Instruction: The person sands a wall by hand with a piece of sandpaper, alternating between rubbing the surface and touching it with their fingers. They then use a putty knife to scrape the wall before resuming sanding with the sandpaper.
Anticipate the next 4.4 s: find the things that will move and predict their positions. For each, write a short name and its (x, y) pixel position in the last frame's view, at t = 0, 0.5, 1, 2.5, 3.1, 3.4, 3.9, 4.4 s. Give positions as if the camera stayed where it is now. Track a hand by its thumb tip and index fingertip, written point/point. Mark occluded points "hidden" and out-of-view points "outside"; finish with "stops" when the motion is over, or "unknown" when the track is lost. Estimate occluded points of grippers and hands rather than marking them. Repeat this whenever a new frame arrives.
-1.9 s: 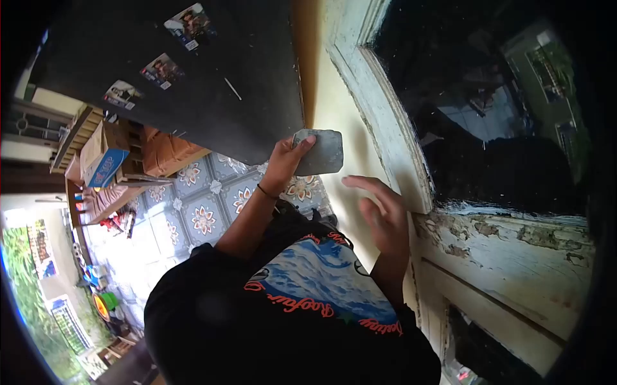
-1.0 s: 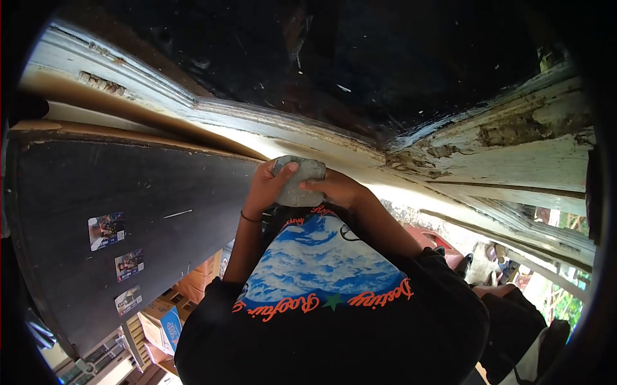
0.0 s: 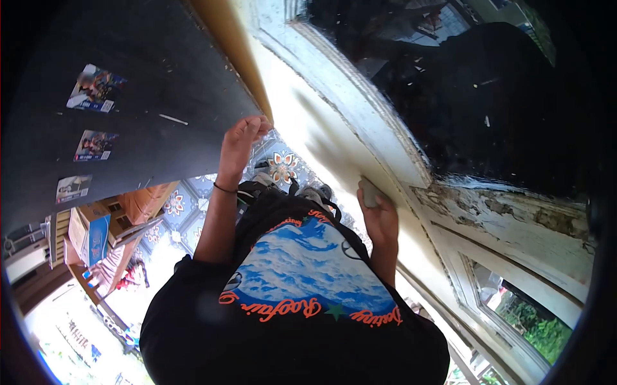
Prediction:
gray piece of sandpaper: (369, 193) (357, 175) (342, 162) (354, 156) (349, 155) (356, 159) (345, 152) (351, 145)
left hand: (258, 119)/(267, 120) (184, 116)/(195, 112) (185, 113)/(195, 108) (293, 101)/(297, 90) (310, 111)/(305, 94) (310, 110)/(307, 93) (312, 117)/(309, 98) (311, 115)/(307, 97)
right hand: (378, 197)/(377, 179) (367, 175)/(361, 159) (352, 162)/(346, 148) (368, 154)/(365, 135) (359, 156)/(359, 138) (365, 159)/(365, 140) (354, 155)/(357, 135) (357, 147)/(360, 124)

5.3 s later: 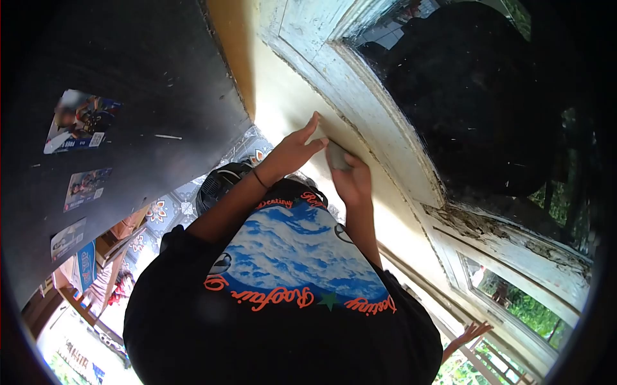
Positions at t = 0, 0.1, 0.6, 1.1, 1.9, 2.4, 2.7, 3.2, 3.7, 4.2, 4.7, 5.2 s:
gray piece of sandpaper: (336, 156) (355, 165) (344, 169) (346, 170) (354, 176) (355, 185) (369, 196) (369, 203) (360, 198) (330, 178) (322, 169) (330, 158)
left hand: (327, 142)/(318, 117) (327, 145)/(317, 118) (340, 154)/(326, 131) (326, 150)/(311, 127) (310, 148)/(299, 129) (320, 152)/(317, 141) (329, 153)/(329, 145) (310, 147)/(312, 140) (316, 142)/(302, 125) (308, 140)/(297, 132) (308, 159)/(314, 164) (313, 161)/(314, 168)
right hand: (349, 154)/(348, 137) (367, 162)/(362, 144) (355, 165)/(352, 150) (358, 168)/(351, 151) (366, 172)/(361, 158) (368, 184)/(365, 171) (383, 199)/(376, 183) (381, 205)/(371, 184) (371, 201)/(365, 179) (338, 181)/(331, 170) (330, 175)/(322, 166) (348, 166)/(336, 153)

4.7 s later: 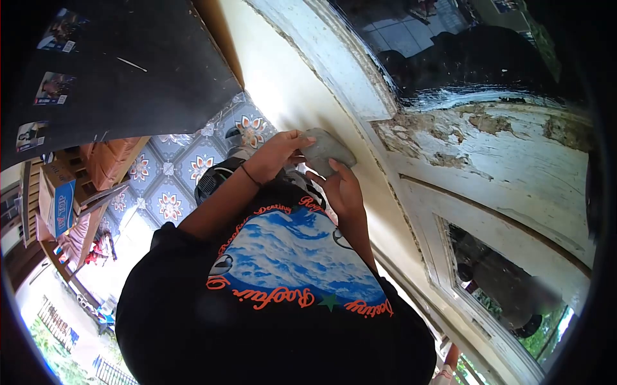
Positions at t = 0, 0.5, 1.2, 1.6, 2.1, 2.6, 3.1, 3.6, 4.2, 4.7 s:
gray piece of sandpaper: (327, 151) (339, 142) (344, 168) (309, 120) (295, 92) (271, 44) (250, 29) (272, 36) (281, 42) (292, 53)
left hand: (315, 139)/(319, 145) (320, 142)/(318, 149) (343, 166)/(339, 157) (315, 115)/(314, 123) (304, 89)/(304, 87) (260, 28)/(266, 34) (249, 24)/(257, 33) (270, 28)/(279, 38) (277, 28)/(290, 48) (290, 41)/(296, 59)
right hand: (335, 160)/(327, 148) (357, 154)/(346, 138) (345, 180)/(343, 166) (341, 168)/(332, 157) (380, 173)/(372, 154) (353, 148)/(354, 126) (343, 144)/(343, 125) (345, 146)/(344, 124) (359, 161)/(354, 140) (362, 156)/(359, 137)

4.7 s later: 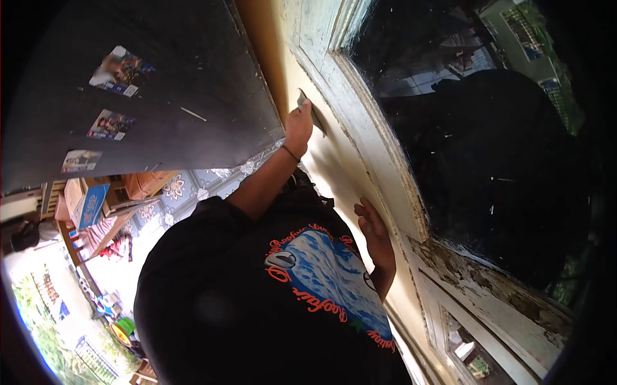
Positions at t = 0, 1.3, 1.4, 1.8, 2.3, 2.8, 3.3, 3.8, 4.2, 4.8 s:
gray piece of sandpaper: (311, 112) (296, 108) (303, 115) (312, 122) (314, 115) (303, 98) (313, 109) (298, 95) (320, 120) (329, 174)
left hand: (309, 100)/(316, 118) (296, 96)/(302, 98) (303, 103)/(307, 105) (312, 116)/(319, 119) (314, 115)/(311, 105) (304, 97)/(311, 107) (312, 109)/(320, 110) (300, 96)/(307, 96) (320, 119)/(320, 109) (333, 165)/(334, 167)
right hand: (362, 219)/(365, 200) (352, 200)/(356, 187) (354, 204)/(358, 191) (358, 214)/(362, 198) (350, 212)/(357, 194) (353, 196)/(357, 184) (346, 185)/(352, 173) (349, 194)/(354, 181) (357, 207)/(360, 194) (356, 211)/(354, 195)

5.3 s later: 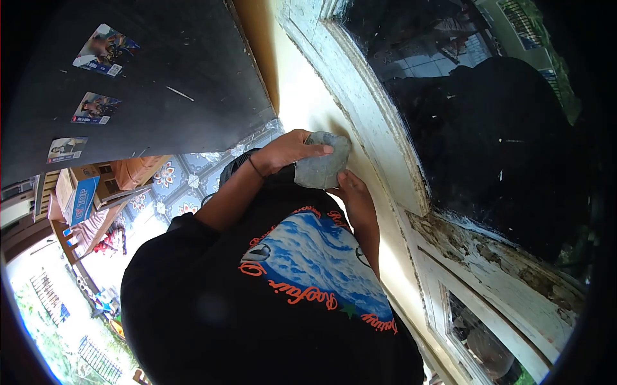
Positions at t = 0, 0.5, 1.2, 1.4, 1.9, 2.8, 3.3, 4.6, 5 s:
gray piece of sandpaper: (321, 162) (269, 98) (269, 49) (269, 52) (292, 72) (326, 116) (293, 72) (302, 80) (303, 82)
left hand: (333, 150)/(333, 153) (274, 92)/(280, 89) (273, 40)/(278, 41) (270, 43)/(277, 45) (295, 65)/(292, 64) (334, 116)/(325, 107) (294, 61)/(308, 79) (304, 73)/(311, 75) (308, 72)/(317, 83)
right hand: (342, 173)/(333, 170) (345, 168)/(341, 162) (337, 141)/(332, 143) (337, 140)/(330, 142) (364, 196)/(362, 186) (373, 225)/(373, 208) (351, 198)/(359, 177) (358, 216)/(362, 194) (357, 216)/(363, 195)

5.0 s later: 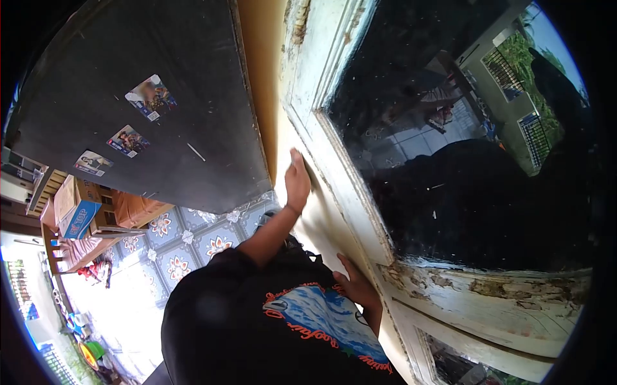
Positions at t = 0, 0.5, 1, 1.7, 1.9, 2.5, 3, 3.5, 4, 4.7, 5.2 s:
gray piece of sandpaper: (296, 160) (272, 101) (263, 87) (309, 182) (323, 216) (338, 248) (348, 263) (356, 263) (342, 261) (339, 250) (342, 241)
left hand: (301, 152)/(307, 160) (275, 97)/(276, 99) (271, 84)/(268, 87) (318, 181)/(308, 176) (324, 203)/(332, 211) (340, 232)/(336, 249) (341, 233)/(326, 245) (327, 212)/(327, 216) (324, 212)/(325, 217) (323, 207)/(326, 210) (320, 204)/(322, 202)
right hand: (336, 273)/(342, 256) (331, 262)/(338, 245) (329, 258)/(337, 242) (327, 257)/(335, 239) (327, 256)/(335, 240) (350, 257)/(336, 249) (358, 265)/(348, 251) (365, 266)/(364, 249) (352, 264)/(353, 252) (349, 256)/(351, 240) (349, 242)/(350, 225)

